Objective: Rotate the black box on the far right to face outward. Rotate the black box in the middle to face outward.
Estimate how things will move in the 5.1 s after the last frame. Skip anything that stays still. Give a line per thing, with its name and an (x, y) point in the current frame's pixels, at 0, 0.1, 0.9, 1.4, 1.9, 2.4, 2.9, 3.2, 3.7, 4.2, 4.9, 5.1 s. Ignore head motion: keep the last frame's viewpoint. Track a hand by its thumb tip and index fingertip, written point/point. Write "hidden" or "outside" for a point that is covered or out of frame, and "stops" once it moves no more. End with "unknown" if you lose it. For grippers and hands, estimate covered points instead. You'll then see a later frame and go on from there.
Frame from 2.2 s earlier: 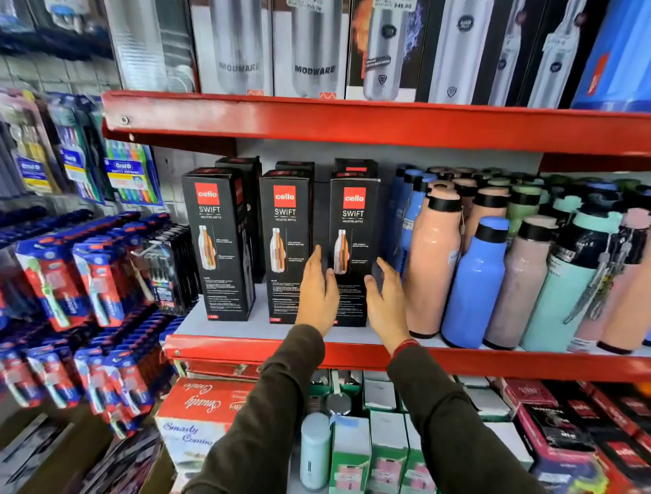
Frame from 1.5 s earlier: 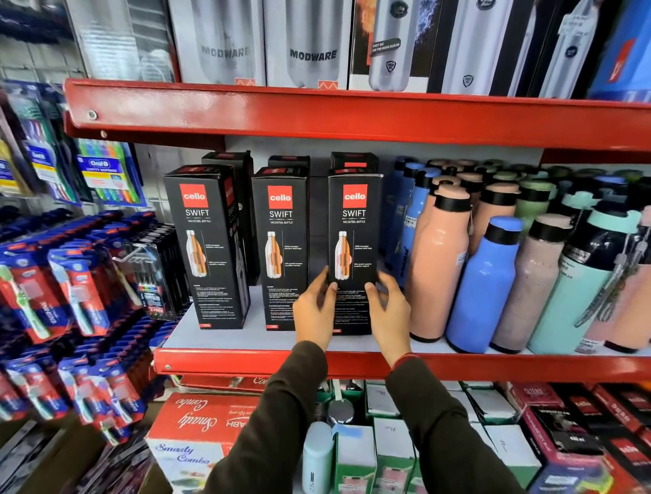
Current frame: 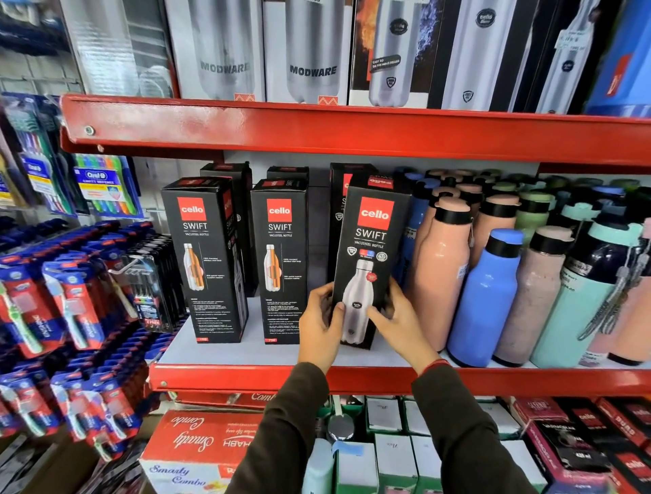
left hand: (339, 307)/(336, 288) (340, 306)/(335, 290) (338, 306)/(331, 290) (336, 312)/(326, 288) (268, 301)/(253, 276) (262, 301)/(259, 285) (243, 296)/(260, 286) (242, 295)/(259, 284) (253, 299)/(253, 280) (258, 309)/(255, 291) (264, 310)/(255, 285) (250, 310)/(246, 287)
right hand: (366, 310)/(379, 271) (367, 308)/(378, 272) (369, 310)/(376, 274) (373, 319)/(378, 295) (309, 312)/(317, 286) (302, 307)/(307, 285) (259, 319)/(300, 277) (264, 314)/(308, 276) (279, 313)/(307, 267) (294, 315)/(309, 275) (296, 313)/(303, 291) (286, 312)/(290, 298)

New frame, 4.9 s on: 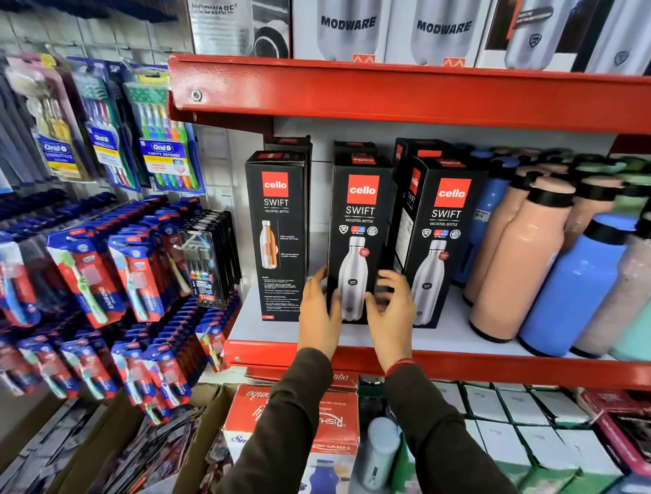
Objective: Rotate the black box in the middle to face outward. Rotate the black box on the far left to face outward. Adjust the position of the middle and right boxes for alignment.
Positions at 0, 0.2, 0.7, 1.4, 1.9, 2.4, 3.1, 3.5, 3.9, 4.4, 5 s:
black Cello Swift bottle box: (278, 237) (278, 237) (278, 237) (274, 223) (280, 226) (269, 230) (279, 237) (278, 244) (274, 251) (269, 252) (269, 252)
left hand: (337, 291)/(327, 265) (328, 291)/(322, 268) (263, 281)/(249, 261) (224, 273)/(249, 264) (244, 274)/(245, 256) (252, 280)/(252, 266) (254, 278)/(255, 268) (251, 291)/(251, 281) (246, 307)/(244, 294) (253, 313)/(251, 293) (331, 282)/(325, 270)
right hand: (370, 296)/(378, 273) (363, 295)/(370, 281) (306, 292)/(307, 264) (253, 292)/(292, 253) (263, 291)/(294, 249) (281, 286)/(298, 247) (291, 285)/(301, 265) (291, 294)/(299, 276) (290, 308)/(301, 288) (330, 305)/(335, 288) (370, 286)/(376, 275)

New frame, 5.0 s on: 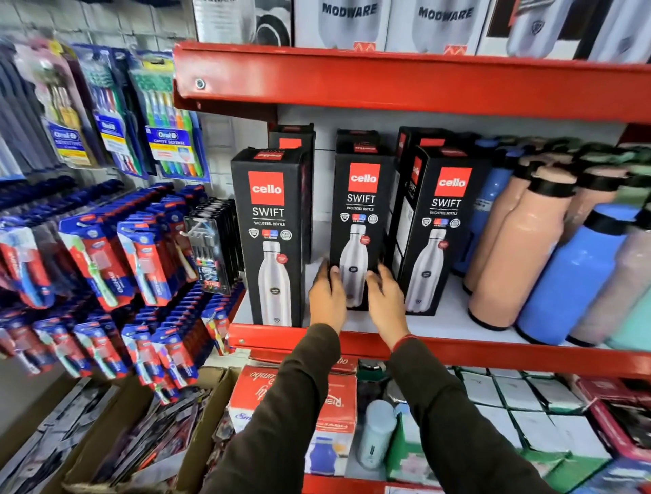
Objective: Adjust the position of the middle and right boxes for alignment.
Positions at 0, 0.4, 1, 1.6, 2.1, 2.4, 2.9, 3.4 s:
black Cello Swift bottle box: (436, 232) (436, 232) (436, 232) (436, 232) (430, 232) (430, 233) (437, 246) (441, 250)
black Cello Swift bottle box: (358, 228) (359, 232) (359, 242) stops
left hand: (333, 268)/(327, 257) (332, 273)/(335, 272) (331, 290)/(327, 283) (363, 299)/(354, 278) (413, 273)/(409, 272) (406, 277)/(408, 278) (410, 296)/(403, 289) (416, 302)/(406, 294)
right hand: (371, 273)/(376, 262) (373, 280)/(377, 271) (374, 297)/(375, 284) (432, 298)/(430, 280) (445, 275)/(443, 267) (446, 279)/(446, 272) (455, 296)/(452, 287) (458, 303)/(453, 294)

